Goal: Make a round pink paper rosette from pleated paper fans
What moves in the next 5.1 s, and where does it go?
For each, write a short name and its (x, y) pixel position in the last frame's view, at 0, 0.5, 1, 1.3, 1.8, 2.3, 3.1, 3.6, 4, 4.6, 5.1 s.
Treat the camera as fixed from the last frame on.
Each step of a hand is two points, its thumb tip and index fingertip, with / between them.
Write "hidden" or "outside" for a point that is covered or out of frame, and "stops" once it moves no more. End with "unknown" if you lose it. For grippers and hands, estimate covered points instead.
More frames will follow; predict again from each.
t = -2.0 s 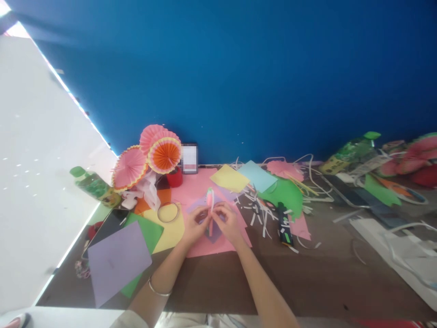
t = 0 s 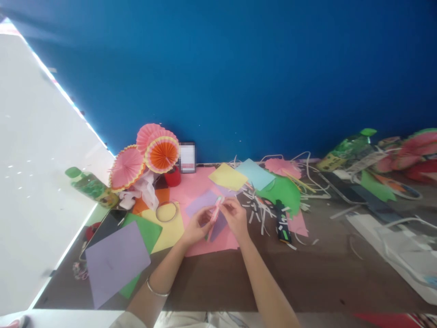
pink pleated paper fan with green edge: (214, 218) (212, 219) (210, 221) (209, 221) (208, 222) (207, 224) (206, 203) (207, 204) (207, 202) (207, 205) (209, 208)
left hand: (215, 220)/(216, 207) (214, 218)/(212, 205) (212, 214)/(209, 207) (211, 214)/(209, 207) (212, 216)/(209, 206) (212, 218)/(210, 207) (204, 213)/(203, 204) (205, 215)/(208, 212) stops
right hand: (220, 205)/(221, 207) (219, 206)/(220, 208) (218, 209)/(218, 209) (217, 208)/(218, 208) (218, 208)/(221, 207) (218, 209)/(220, 203) (212, 212)/(215, 213) (211, 215)/(213, 215) (212, 216)/(209, 216) stops

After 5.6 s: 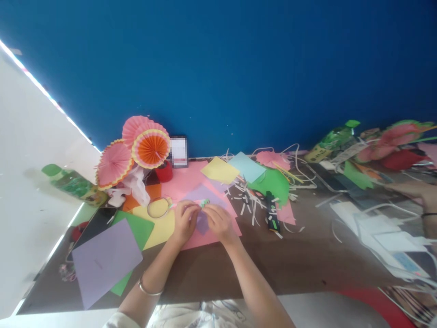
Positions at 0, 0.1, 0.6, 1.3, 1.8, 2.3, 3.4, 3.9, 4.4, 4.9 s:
pink pleated paper fan with green edge: (203, 205) (203, 204) (199, 201) (198, 202) (199, 200) (199, 198) (197, 200) (198, 199) stops
left hand: (196, 209)/(199, 209) (196, 210)/(200, 209) (194, 205)/(195, 203) (198, 205)/(199, 205) (198, 209)/(200, 202) (198, 210)/(195, 201) (196, 204)/(191, 200) (198, 208)/(192, 203) stops
right hand: (209, 212)/(201, 209) (209, 211)/(200, 209) (217, 199)/(214, 199) (213, 204)/(210, 200) (205, 208)/(198, 204) (205, 210)/(198, 207) (202, 211)/(195, 207) (204, 208)/(197, 204) (205, 209)/(197, 207) (204, 210)/(198, 209)

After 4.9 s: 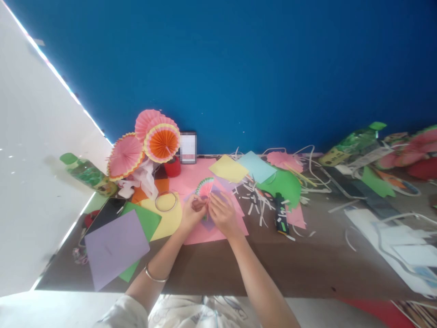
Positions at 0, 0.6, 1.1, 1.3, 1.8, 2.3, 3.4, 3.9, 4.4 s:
pink pleated paper fan with green edge: (206, 193) (205, 194) (206, 193) (206, 193) (208, 192) (210, 193) (194, 190) (205, 197) (207, 200)
left hand: (209, 204)/(200, 203) (209, 204)/(199, 202) (208, 205)/(198, 201) (208, 205)/(198, 200) (204, 203)/(199, 200) (201, 206)/(201, 201) (189, 196)/(193, 187) (187, 196)/(201, 195) (201, 204)/(203, 197)
right hand: (212, 207)/(206, 206) (212, 206)/(205, 206) (213, 205)/(205, 201) (213, 204)/(205, 202) (227, 198)/(224, 195) (259, 191)/(256, 190) (209, 203)/(208, 196) (210, 205)/(209, 197) (212, 202)/(209, 197)

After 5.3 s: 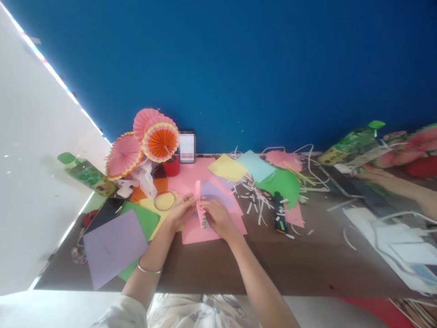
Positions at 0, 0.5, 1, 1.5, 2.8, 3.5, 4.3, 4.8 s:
pink pleated paper fan with green edge: (200, 204) (199, 204) (199, 194) (201, 196) (199, 204) (195, 199) (200, 201) (196, 212)
left hand: (199, 198)/(201, 197) (197, 197)/(198, 193) (197, 194)/(199, 195) (194, 192)/(194, 196) (197, 195)/(195, 194) (193, 192)/(188, 192) (196, 195)/(197, 187) (198, 202)/(202, 195)
right hand: (205, 212)/(197, 209) (204, 217)/(199, 204) (211, 197)/(207, 199) (207, 203)/(207, 199) (205, 217)/(198, 206) (213, 202)/(211, 193) (208, 202)/(205, 203) (204, 212)/(203, 206)

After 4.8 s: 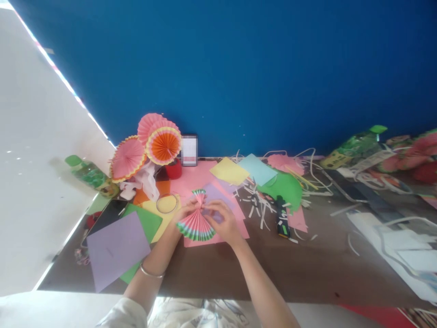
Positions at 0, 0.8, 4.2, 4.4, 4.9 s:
pink pleated paper fan with green edge: (198, 215) (202, 217) (200, 211) (201, 210) (206, 206)
right hand: (206, 215)/(204, 209) (206, 218)/(200, 218) (207, 212)/(206, 214) (207, 211)/(205, 212) (209, 208)/(209, 211)

